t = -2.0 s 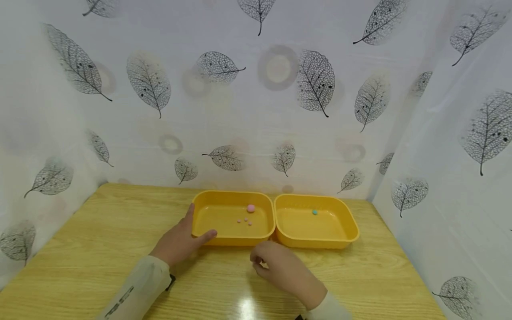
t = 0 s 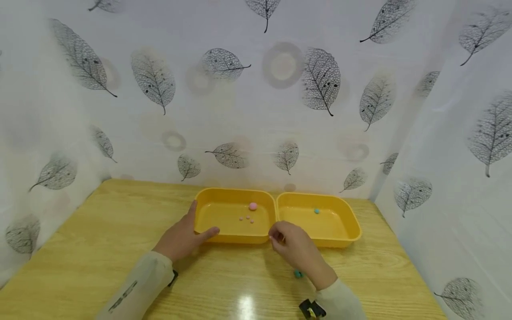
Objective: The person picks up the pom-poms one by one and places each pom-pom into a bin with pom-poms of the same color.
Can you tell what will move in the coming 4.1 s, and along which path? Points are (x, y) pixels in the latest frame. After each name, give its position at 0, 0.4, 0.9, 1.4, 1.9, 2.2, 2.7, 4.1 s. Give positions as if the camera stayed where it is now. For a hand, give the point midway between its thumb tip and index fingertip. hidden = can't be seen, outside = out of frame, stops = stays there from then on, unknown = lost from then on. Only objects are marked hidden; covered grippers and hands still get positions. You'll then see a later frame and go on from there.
large yellow bin: (236, 215) (236, 215) (236, 215) (236, 215) (236, 215) (236, 215) (236, 215) (210, 209)
small pink pom-pom: hidden hidden (255, 201) (250, 208) (244, 215) (241, 219) stops
right hand: (270, 240) (265, 225) (255, 207) (247, 217) (245, 220) (252, 215) (293, 232) (296, 238)

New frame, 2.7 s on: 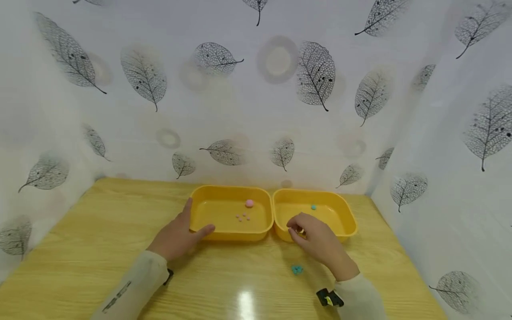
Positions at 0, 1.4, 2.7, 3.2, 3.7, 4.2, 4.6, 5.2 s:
large yellow bin: (231, 212) (205, 207) stops
shallow yellow bin: (314, 214) (314, 214) (305, 220) (299, 221) stops
small turquoise pom-pom: (302, 268) (302, 268) (302, 268) (302, 268) (302, 268) (300, 267) (300, 265) (297, 231)
left hand: (200, 212) (175, 206) (252, 241) (261, 230) stops
right hand: (288, 229) (291, 235) (277, 241) (275, 243) (300, 270) (297, 272) (298, 269) (297, 235)

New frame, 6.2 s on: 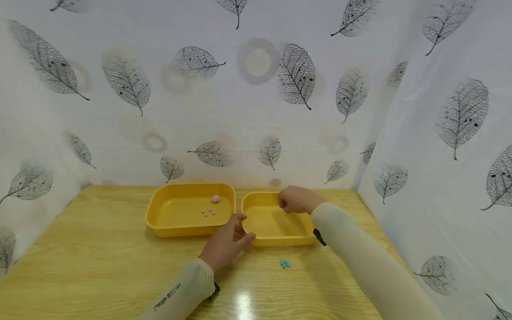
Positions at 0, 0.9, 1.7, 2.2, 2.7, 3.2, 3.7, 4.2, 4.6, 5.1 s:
right hand: (286, 208) (279, 221) (283, 222) (288, 249) (286, 265) (282, 266) (285, 266) (284, 265) stops

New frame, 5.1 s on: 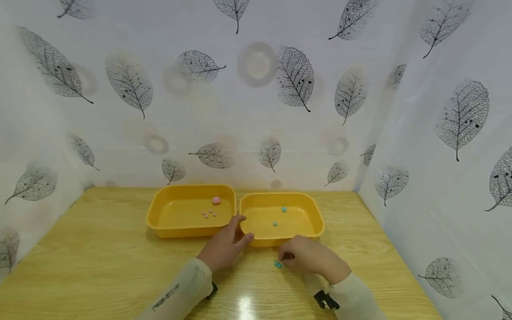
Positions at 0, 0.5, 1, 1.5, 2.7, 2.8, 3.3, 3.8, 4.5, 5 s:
small turquoise pom-pom: (281, 261) (286, 238) (291, 223) (293, 210) hidden hidden (282, 222) stops
right hand: (280, 265) (287, 242) (292, 227) (292, 214) (287, 217) (287, 217) (281, 216) (290, 228) (297, 251) (295, 255)

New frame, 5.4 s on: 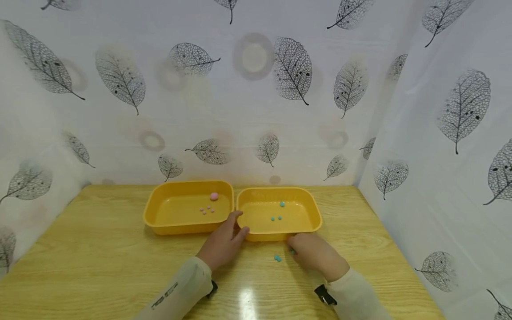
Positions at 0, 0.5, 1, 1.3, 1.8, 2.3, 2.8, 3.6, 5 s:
small turquoise pom-pom: (292, 251) hidden hidden hidden (296, 218) (297, 218) (294, 210) hidden (286, 218)
right hand: (293, 255) (296, 257) (292, 241) (297, 222) (295, 220) (297, 220) (295, 212) (288, 206) (285, 214)

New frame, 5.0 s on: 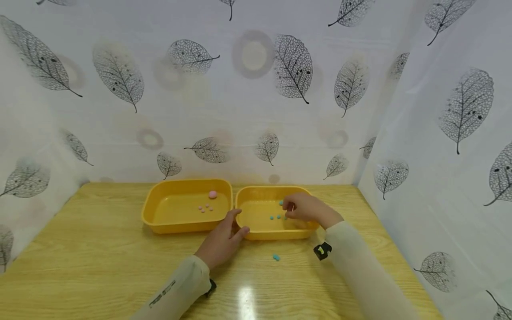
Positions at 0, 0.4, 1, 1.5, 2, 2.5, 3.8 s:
right hand: (285, 213) (290, 224) (287, 230) (285, 239) (283, 246) (280, 253) (275, 262)

